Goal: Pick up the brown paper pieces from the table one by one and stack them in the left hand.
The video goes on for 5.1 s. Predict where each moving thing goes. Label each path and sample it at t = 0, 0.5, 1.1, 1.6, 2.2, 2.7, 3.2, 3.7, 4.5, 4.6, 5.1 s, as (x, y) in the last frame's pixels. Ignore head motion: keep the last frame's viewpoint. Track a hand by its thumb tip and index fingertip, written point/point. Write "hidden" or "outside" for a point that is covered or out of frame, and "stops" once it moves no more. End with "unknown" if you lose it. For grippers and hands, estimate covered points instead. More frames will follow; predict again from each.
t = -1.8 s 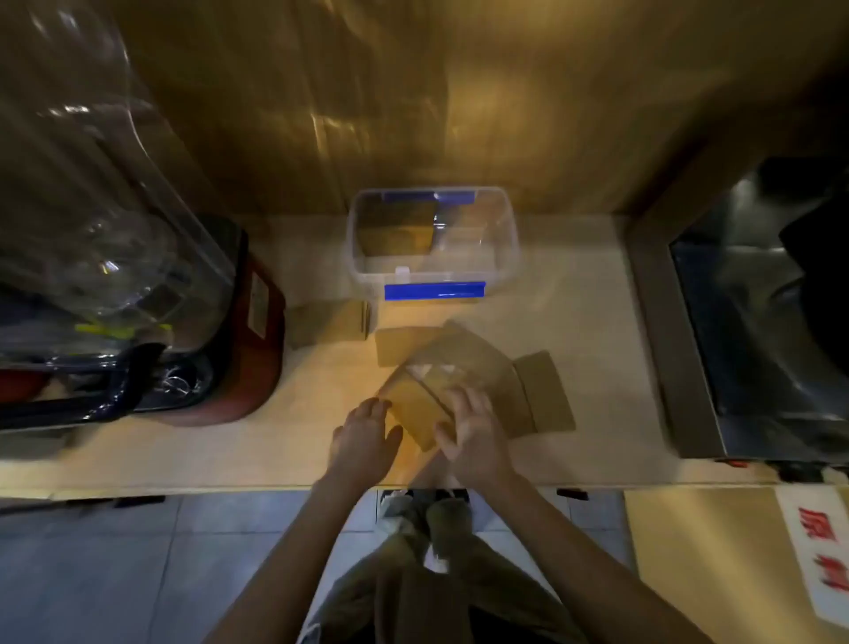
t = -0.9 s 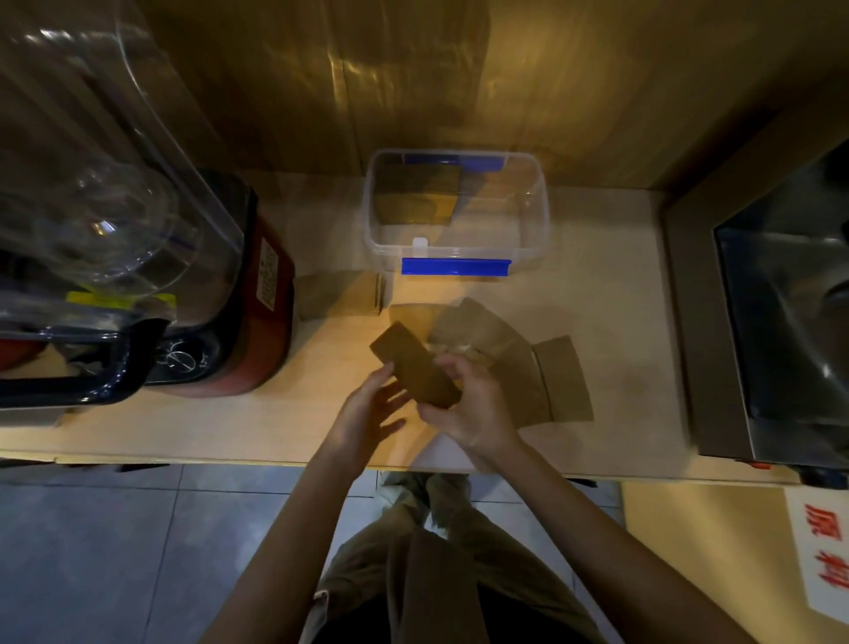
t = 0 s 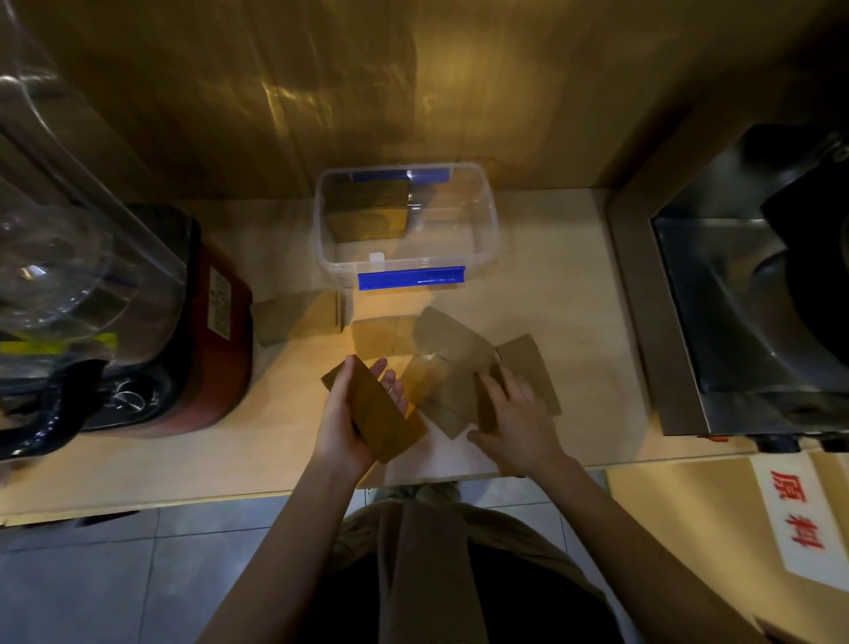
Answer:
brown paper piece: (454, 340) (455, 341) (455, 340) (434, 335) (412, 399) (418, 413) (412, 432) (389, 433) hidden hidden hidden
brown paper piece: (529, 372) (529, 372) (529, 372) (529, 372) (529, 372) (529, 372) (530, 374) (472, 356) (372, 428) stops
stack of brown paper pieces: hidden hidden hidden hidden (409, 400) (419, 415) (413, 432) (391, 434) (371, 429) stops
left hand: (358, 358)/(393, 358) (367, 357)/(392, 360) (361, 356)/(389, 356) (362, 351)/(394, 351) (390, 354)/(414, 345) (396, 367)/(416, 356) (377, 382)/(409, 374) (344, 389)/(392, 375) (322, 391)/(374, 371) (327, 392)/(373, 376) (324, 390)/(366, 380)
right hand: (470, 428)/(483, 366) (473, 394)/(479, 349) (466, 373)/(475, 335) (446, 372)/(458, 330) (416, 443)/(424, 392) (512, 397)/(510, 390) (526, 408)/(558, 383) (469, 397)/(491, 367) (382, 479)/(384, 434) (384, 468)/(382, 441) (480, 428)/(509, 384)

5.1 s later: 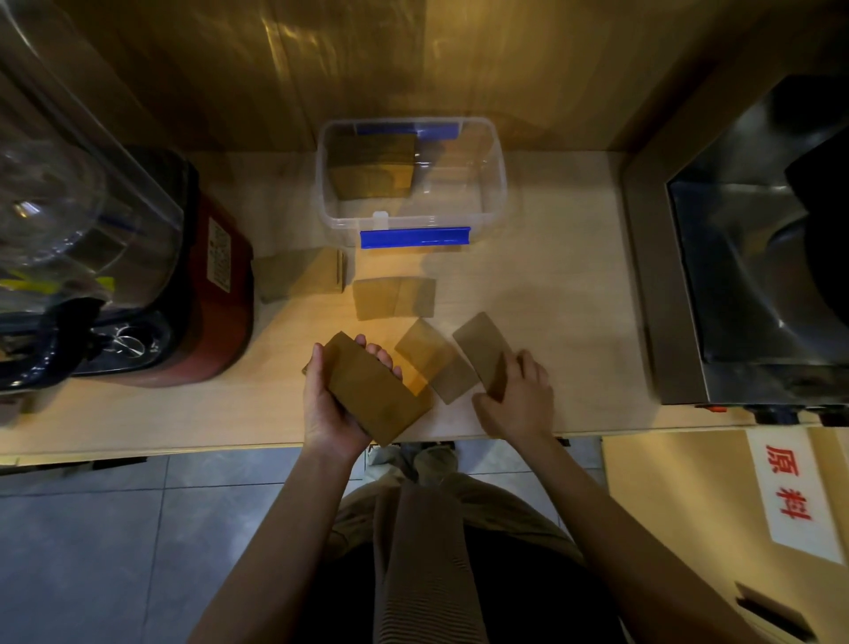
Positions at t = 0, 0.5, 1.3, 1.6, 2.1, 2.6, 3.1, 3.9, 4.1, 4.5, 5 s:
brown paper piece: (486, 352) (487, 333) (349, 366) (342, 363) (316, 368) (330, 380) (339, 397) hidden hidden hidden hidden
brown paper piece: (394, 297) (394, 297) (394, 297) (394, 297) (386, 297) (415, 322) (429, 356) (367, 345) (364, 367) hidden hidden
stack of brown paper pieces: (370, 388) (374, 386) (348, 366) (341, 363) (316, 368) (330, 380) (339, 397) (357, 387) (363, 369) (371, 369) (385, 335)
left hand: (321, 341)/(365, 336) (324, 341)/(371, 333) (285, 334)/(358, 313) (282, 318)/(329, 314) (254, 332)/(301, 325) (272, 338)/(318, 335) (285, 352)/(332, 348) (292, 342)/(374, 329) (293, 336)/(376, 318) (345, 337)/(381, 314) (377, 304)/(397, 278)
right hand: (478, 391)/(509, 349) (480, 368)/(516, 331) (363, 415)/(359, 370) (401, 324)/(391, 318) (403, 314)/(394, 278) (419, 348)/(433, 316) (434, 397)/(454, 363) (369, 395)/(383, 345) (370, 410)/(382, 359) (372, 415)/(385, 360) (415, 368)/(410, 359)

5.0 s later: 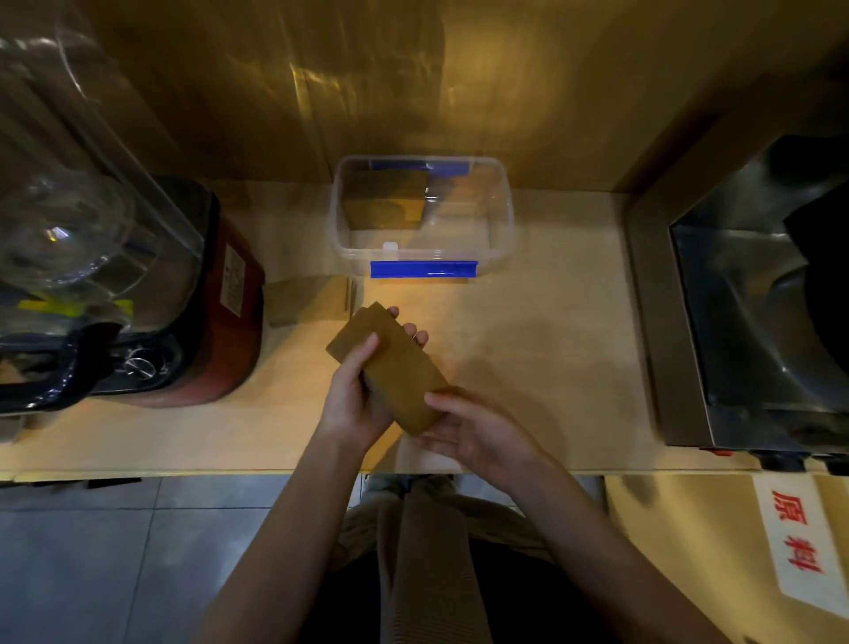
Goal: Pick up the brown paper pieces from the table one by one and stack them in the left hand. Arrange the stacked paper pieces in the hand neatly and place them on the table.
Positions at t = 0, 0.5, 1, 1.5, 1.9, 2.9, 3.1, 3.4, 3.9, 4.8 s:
stack of brown paper pieces: (393, 368) (430, 366) (429, 359) (419, 358) (352, 332) (320, 298) (323, 298) (336, 309) (394, 359) (425, 380)
small pile of brown paper pieces: (309, 299) (309, 299) (309, 299) (309, 299) (309, 299) (328, 309) (332, 311) (338, 314) (394, 352) (425, 371)
left hand: (387, 338)/(406, 312) (399, 377)/(390, 349) (395, 360)/(378, 331) (383, 360)/(384, 343) (309, 333)/(309, 334) (299, 308)/(265, 306) (302, 310)/(265, 305) (320, 320)/(276, 314) (381, 381)/(350, 350) (404, 399)/(376, 352)
right hand: (420, 401)/(415, 392) (459, 377)/(454, 354) (463, 373)/(463, 344) (453, 367)/(458, 340) (386, 328)/(386, 332) (342, 295)/(344, 290) (338, 299)/(339, 280) (355, 313)/(345, 301) (409, 369)/(419, 335) (443, 397)/(467, 355)

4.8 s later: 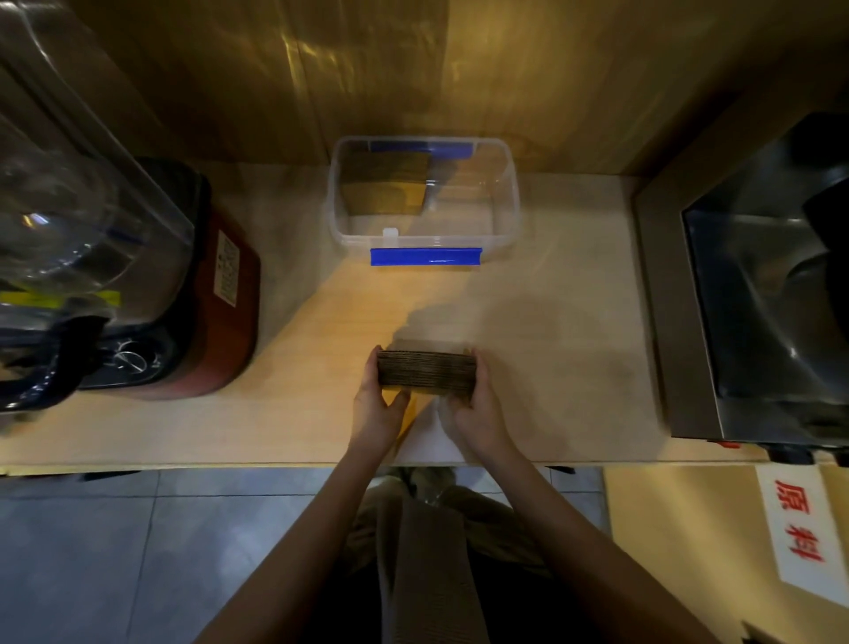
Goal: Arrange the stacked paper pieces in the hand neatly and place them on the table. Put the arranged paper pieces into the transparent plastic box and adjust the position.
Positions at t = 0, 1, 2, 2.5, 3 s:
stack of brown paper pieces: (427, 372) (422, 317) (392, 197) stops
small pile of brown paper pieces: (427, 363) (422, 305) (391, 191) stops
left hand: (406, 391)/(377, 343) (391, 325)/(381, 299) (359, 206)/(348, 166) (359, 212)/(349, 160) (364, 213)/(349, 162)
right hand: (446, 389)/(471, 346) (449, 332)/(457, 311) (421, 209)/(422, 190) (416, 193)/(413, 187) (431, 169)/(405, 182)

